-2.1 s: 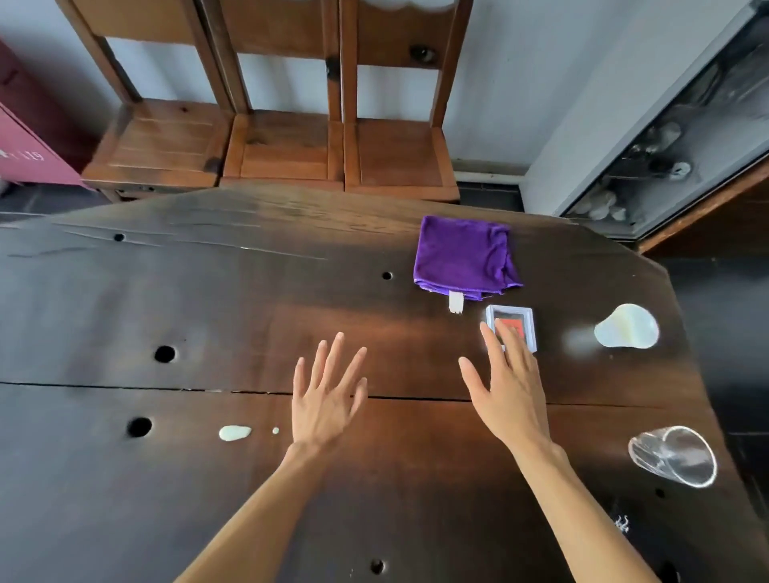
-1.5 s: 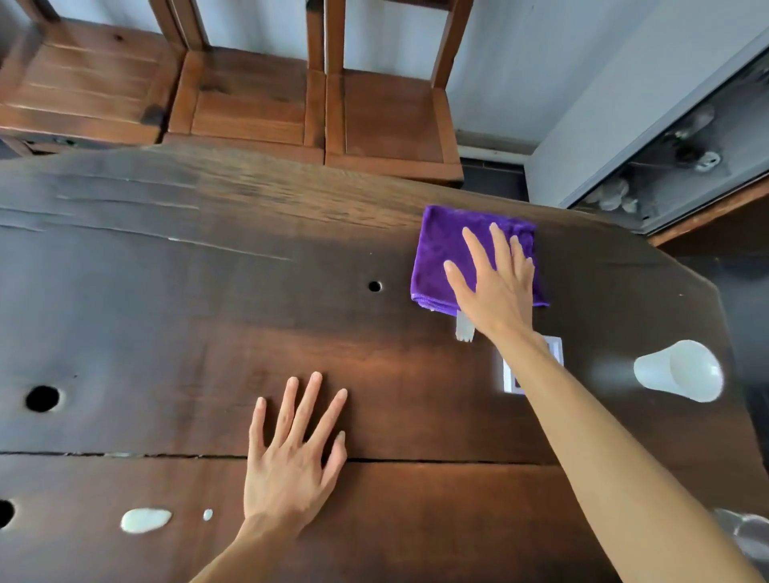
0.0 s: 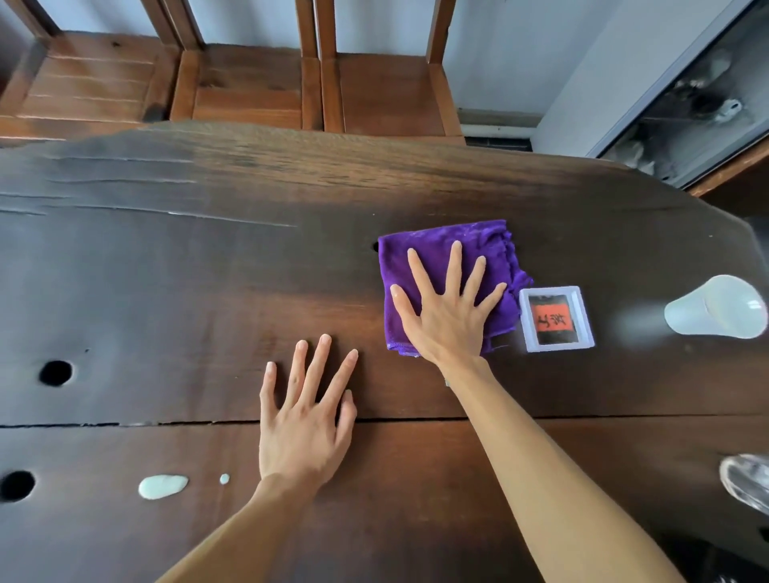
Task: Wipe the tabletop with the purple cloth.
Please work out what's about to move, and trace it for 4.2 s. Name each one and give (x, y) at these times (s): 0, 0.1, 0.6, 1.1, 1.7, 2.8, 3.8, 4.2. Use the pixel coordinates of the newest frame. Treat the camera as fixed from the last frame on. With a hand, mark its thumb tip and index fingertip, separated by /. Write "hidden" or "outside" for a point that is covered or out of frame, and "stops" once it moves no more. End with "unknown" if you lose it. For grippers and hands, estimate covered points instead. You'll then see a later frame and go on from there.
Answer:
purple cloth: (448, 286) (448, 305) (449, 465) outside outside (401, 213) (356, 285) (351, 395)
small clear plastic box with red label: (555, 319) (559, 329) (572, 368) stops
left hand: (341, 399)/(346, 355) (340, 399)/(346, 354) (343, 397)/(347, 353) (343, 400)/(347, 356) (342, 396)/(345, 354) (177, 323)/(182, 285) stops
right hand: (396, 291)/(417, 252) (396, 309)/(417, 266) (389, 473)/(416, 416) outside outside (345, 199)/(362, 168) (293, 293)/(315, 255) (285, 405)/(308, 356)

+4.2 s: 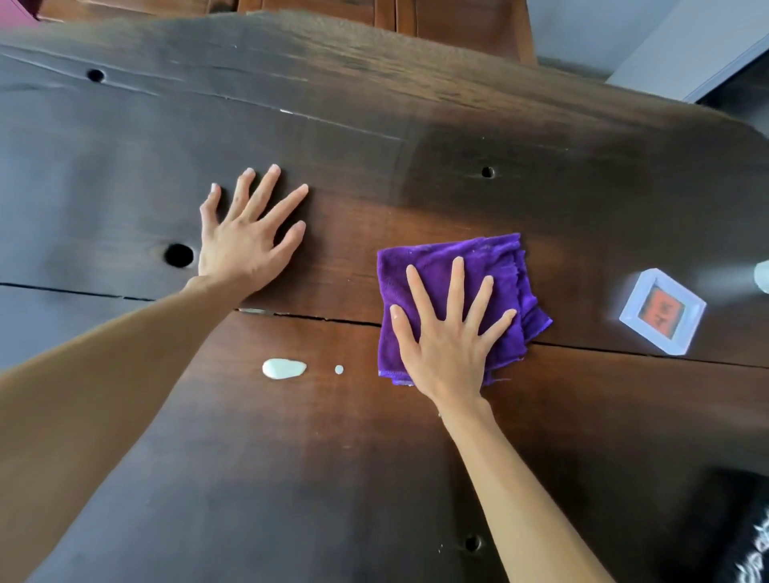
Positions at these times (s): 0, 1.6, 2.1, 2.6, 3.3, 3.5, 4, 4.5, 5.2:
purple cloth: (454, 310) hidden (438, 441) (421, 232) (394, 53) (379, 72) (334, 196) (310, 311) (274, 553)

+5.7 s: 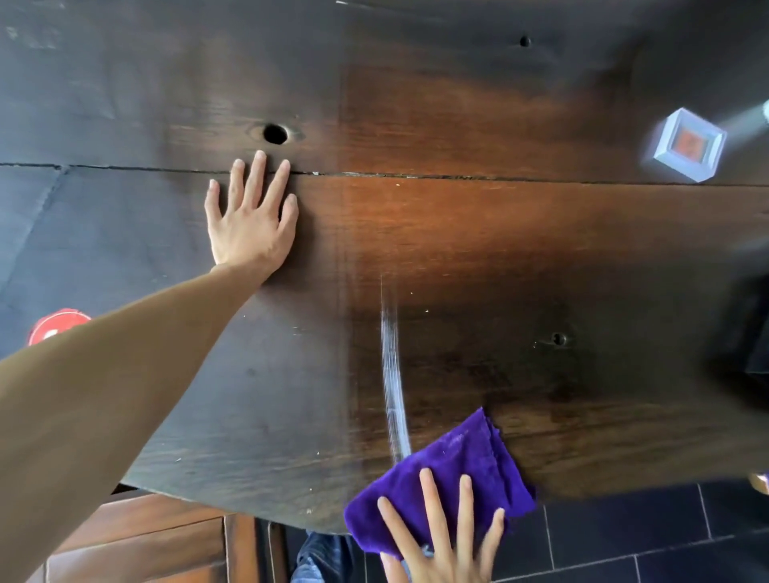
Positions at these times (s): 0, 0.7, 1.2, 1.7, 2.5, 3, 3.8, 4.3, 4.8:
purple cloth: (441, 490) (394, 295) (357, 119) outside outside (319, 148) (433, 461) (353, 448) (174, 308)
left hand: (287, 196)/(280, 162) (284, 194)/(278, 160) (191, 170)/(188, 139) (192, 178)/(189, 146) (194, 180)/(191, 148) (191, 172)/(191, 141) (99, 253)/(105, 223) (7, 293)/(18, 257) outside
right hand: (383, 534)/(389, 487) (332, 296)/(337, 255) (302, 116)/(306, 81) outside outside (264, 158)/(273, 119) (384, 535)/(377, 468) (294, 505)/(277, 454) (105, 356)/(81, 313)

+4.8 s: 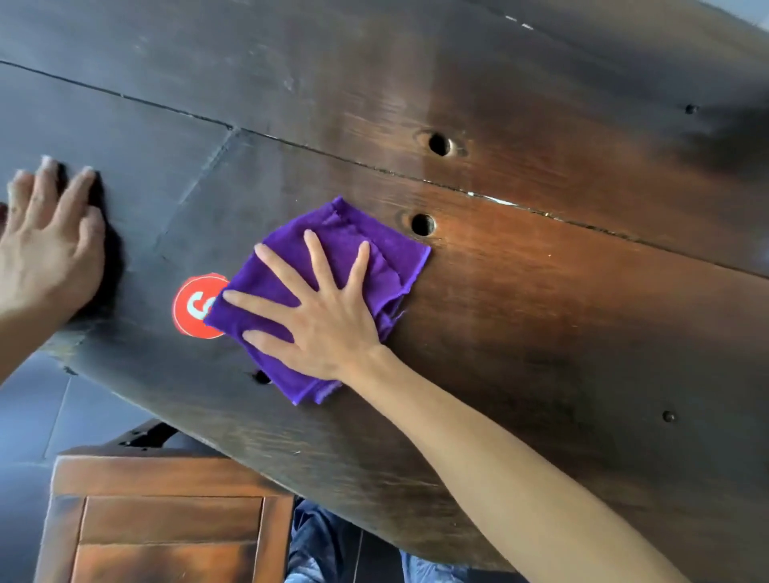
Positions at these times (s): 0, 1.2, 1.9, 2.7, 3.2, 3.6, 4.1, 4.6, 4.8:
purple cloth: (320, 298) (272, 340) (406, 381) outside outside (299, 74) (263, 347) (229, 207) (224, 99)
left hand: (83, 204)/(72, 166) (86, 212)/(82, 174) (88, 210)/(82, 173) (84, 200)/(81, 178) (90, 210)/(86, 184) (89, 210)/(86, 180) (83, 210)/(82, 176) outside outside
right hand: (252, 332)/(235, 283) (207, 371)/(197, 321) (342, 389)/(344, 340) outside outside (231, 105)/(234, 71) (206, 404)/(201, 353) (170, 224)/(164, 183) (167, 107)/(161, 67)

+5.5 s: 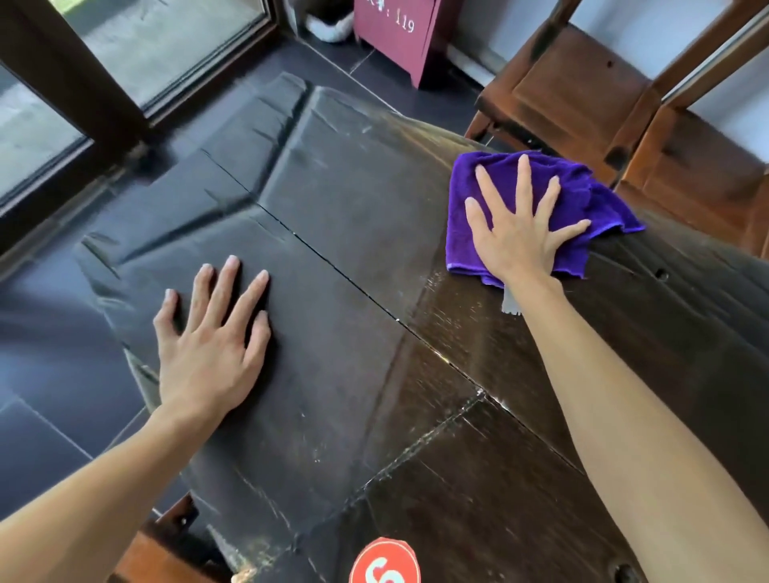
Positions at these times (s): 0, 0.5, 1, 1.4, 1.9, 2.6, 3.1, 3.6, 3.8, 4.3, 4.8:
purple cloth: (531, 216) (385, 347) outside outside (269, 454) (161, 226) (285, 354) (326, 366) (306, 284) (281, 126) (357, 158)
left hand: (259, 314)/(257, 274) (255, 319)/(255, 277) (210, 423)/(213, 371) (193, 443)/(201, 392) (102, 396)/(119, 365) (23, 330)/(44, 304) (71, 372)/(89, 336) (192, 316)/(179, 270) (201, 308)/(190, 265) stops
right hand: (472, 201)/(487, 165) (314, 367)/(315, 321) outside outside (203, 473)/(200, 420) (79, 239)/(85, 198) (244, 395)/(241, 342) (265, 367)/(268, 319) (242, 288)/(243, 242) (218, 129)/(219, 96) (319, 169)/(319, 130)

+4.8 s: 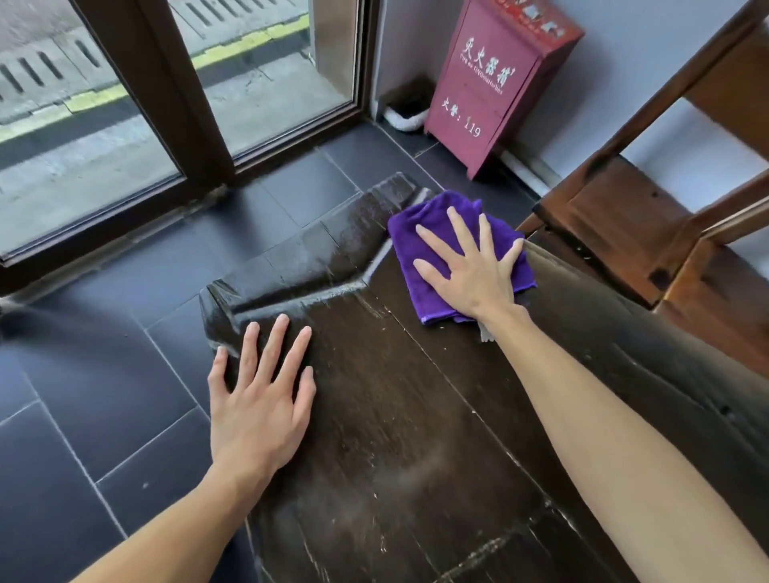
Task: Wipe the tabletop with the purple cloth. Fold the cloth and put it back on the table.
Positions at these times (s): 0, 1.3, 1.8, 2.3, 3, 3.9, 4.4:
purple cloth: (457, 257) (479, 306) (533, 549) outside outside outside outside
left hand: (306, 371)/(299, 330) (310, 371)/(304, 327) (311, 387)/(307, 340) outside outside outside outside
right hand: (423, 261)/(426, 227) (431, 324)/(436, 284) (479, 565)/(496, 505) outside outside outside outside

